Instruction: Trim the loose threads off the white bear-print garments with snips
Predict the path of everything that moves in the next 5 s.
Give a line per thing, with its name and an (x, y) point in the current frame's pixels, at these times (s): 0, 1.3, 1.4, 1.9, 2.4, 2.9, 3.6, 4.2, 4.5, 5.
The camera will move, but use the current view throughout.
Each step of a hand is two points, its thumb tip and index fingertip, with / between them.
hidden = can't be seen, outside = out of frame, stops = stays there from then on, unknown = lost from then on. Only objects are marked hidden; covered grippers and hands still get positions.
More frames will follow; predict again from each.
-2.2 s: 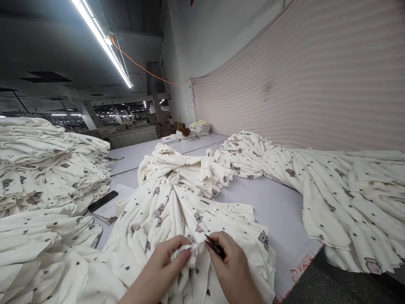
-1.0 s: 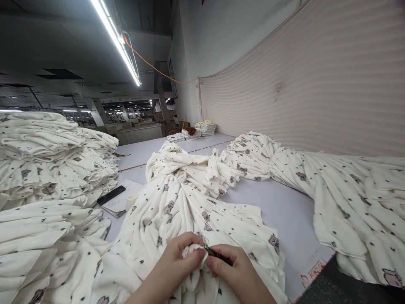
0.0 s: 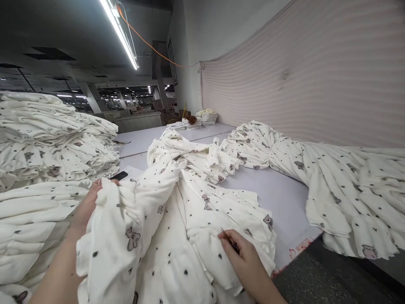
black thread snips: (231, 241) (178, 292) (188, 299) (198, 279) outside outside (176, 284) (183, 281) (183, 279) (189, 288)
white bear-print garment: hidden (159, 283) (156, 288) (167, 288) (160, 296) (159, 303) (154, 291) (156, 288) (160, 292) (158, 295)
right hand: (223, 238)/(220, 241) (163, 297)/(168, 295) (172, 283)/(172, 290) (189, 274)/(185, 273) outside/(172, 296) outside (167, 285)/(162, 282) (171, 282)/(171, 272) (169, 281)/(168, 280) (174, 289)/(174, 281)

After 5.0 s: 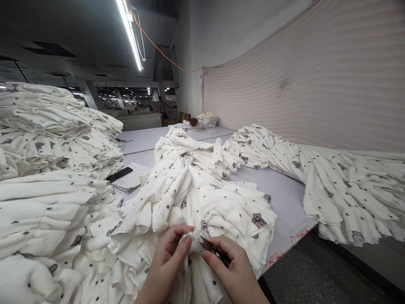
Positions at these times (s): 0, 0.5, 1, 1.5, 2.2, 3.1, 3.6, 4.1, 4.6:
black thread snips: (215, 250) (215, 247) (235, 253) (228, 265) (214, 267) (220, 259) (220, 253) (221, 239) (187, 224)
white bear-print garment: (192, 253) (193, 258) (196, 280) (201, 277) (190, 269) (189, 266) (190, 265) (115, 238) (96, 227)
left hand: (190, 234)/(191, 231) (194, 242)/(197, 239) (200, 268)/(207, 272) (200, 265)/(204, 260) (194, 257)/(197, 263) (198, 250)/(198, 257) (201, 253)/(201, 259) (96, 201)/(89, 208) (136, 231)/(147, 210)
right hand: (204, 250)/(201, 246) (205, 246)/(201, 246) (221, 261)/(223, 266) (213, 256)/(213, 271) (203, 264)/(199, 264) (208, 257)/(205, 247) (203, 253)/(202, 246) (213, 234)/(210, 243) (176, 228)/(179, 218)

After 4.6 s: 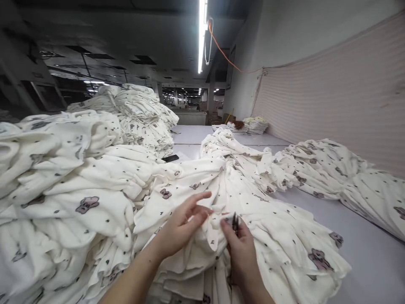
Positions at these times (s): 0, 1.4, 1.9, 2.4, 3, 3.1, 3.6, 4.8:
black thread snips: (235, 224) hidden (212, 209) (231, 187) (235, 197) (236, 223) (223, 281) (232, 264)
bunch of white bear-print garments: (180, 236) (154, 181) (166, 188) (177, 195) (169, 192) stops
white bear-print garment: hidden hidden hidden hidden (197, 250) (195, 251) (179, 232) (199, 230)
left hand: (201, 209)/(206, 196) (179, 154)/(180, 152) unknown
right hand: (225, 221)/(226, 215) (167, 123)/(170, 129) (206, 203)/(205, 208) (216, 189)/(218, 187) (234, 203)/(232, 195) (224, 224)/(223, 219) (206, 281)/(207, 269) (220, 254)/(217, 245)

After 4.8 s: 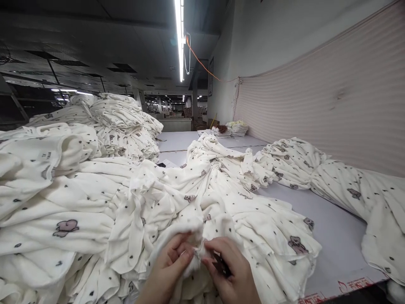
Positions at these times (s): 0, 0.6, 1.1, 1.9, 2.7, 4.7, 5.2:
black thread snips: (220, 263) (221, 269) (234, 258) (255, 253) (216, 259) (254, 258) (222, 252)
white bear-print garment: (187, 236) (191, 232) (196, 239) (178, 225) hidden hidden hidden
white bear-print garment: hidden hidden hidden (219, 235) (202, 221) (212, 243) (191, 223)
left hand: (194, 246)/(197, 230) (208, 246)/(208, 242) (214, 245)/(212, 245) (168, 208)/(166, 207) (186, 204)/(187, 201) (186, 233)/(187, 228) unknown
right hand: (208, 257)/(204, 248) (219, 263)/(211, 252) (222, 256)/(218, 247) (241, 249)/(239, 242) (211, 260)/(211, 250) (244, 250)/(240, 264) (218, 252)/(210, 255)

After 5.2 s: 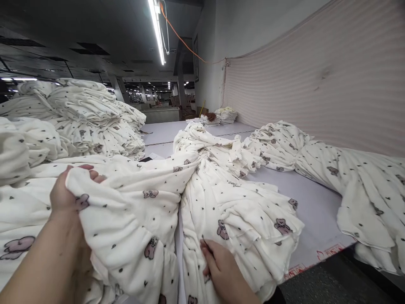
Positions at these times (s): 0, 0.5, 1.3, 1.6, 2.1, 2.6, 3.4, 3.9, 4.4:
black thread snips: (208, 247) (297, 249) (238, 274) (243, 269) (225, 278) (227, 278) (235, 264) (242, 262) (274, 254)
white bear-print garment: (167, 226) (148, 210) stops
white bear-print garment: hidden (215, 224) (207, 254) (196, 266) (200, 259) (203, 260) (212, 258) (219, 251) (242, 240)
right hand: (203, 248)/(196, 251) (285, 242)/(271, 233) (234, 277)/(227, 270) (240, 265)/(234, 264) (230, 285)/(218, 276) (225, 283)/(216, 277) (225, 261)/(222, 265) (234, 263)/(228, 256) (264, 247)/(258, 244)

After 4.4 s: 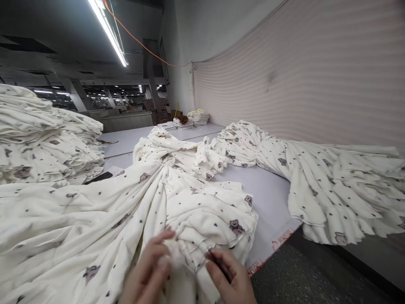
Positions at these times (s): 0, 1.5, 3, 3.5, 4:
black thread snips: (220, 265) (239, 244) (241, 253) (250, 247) (248, 261)
white bear-print garment: hidden (215, 241) (195, 241) (196, 247) (158, 231)
left hand: (153, 242)/(156, 243) (222, 238)/(230, 234) (215, 254)/(225, 253) (205, 267)/(205, 278) (154, 196)/(157, 212)
right hand: (209, 262)/(207, 257) (231, 239)/(227, 236) (229, 254)/(226, 240) (241, 243)/(241, 231) (247, 256)/(238, 245)

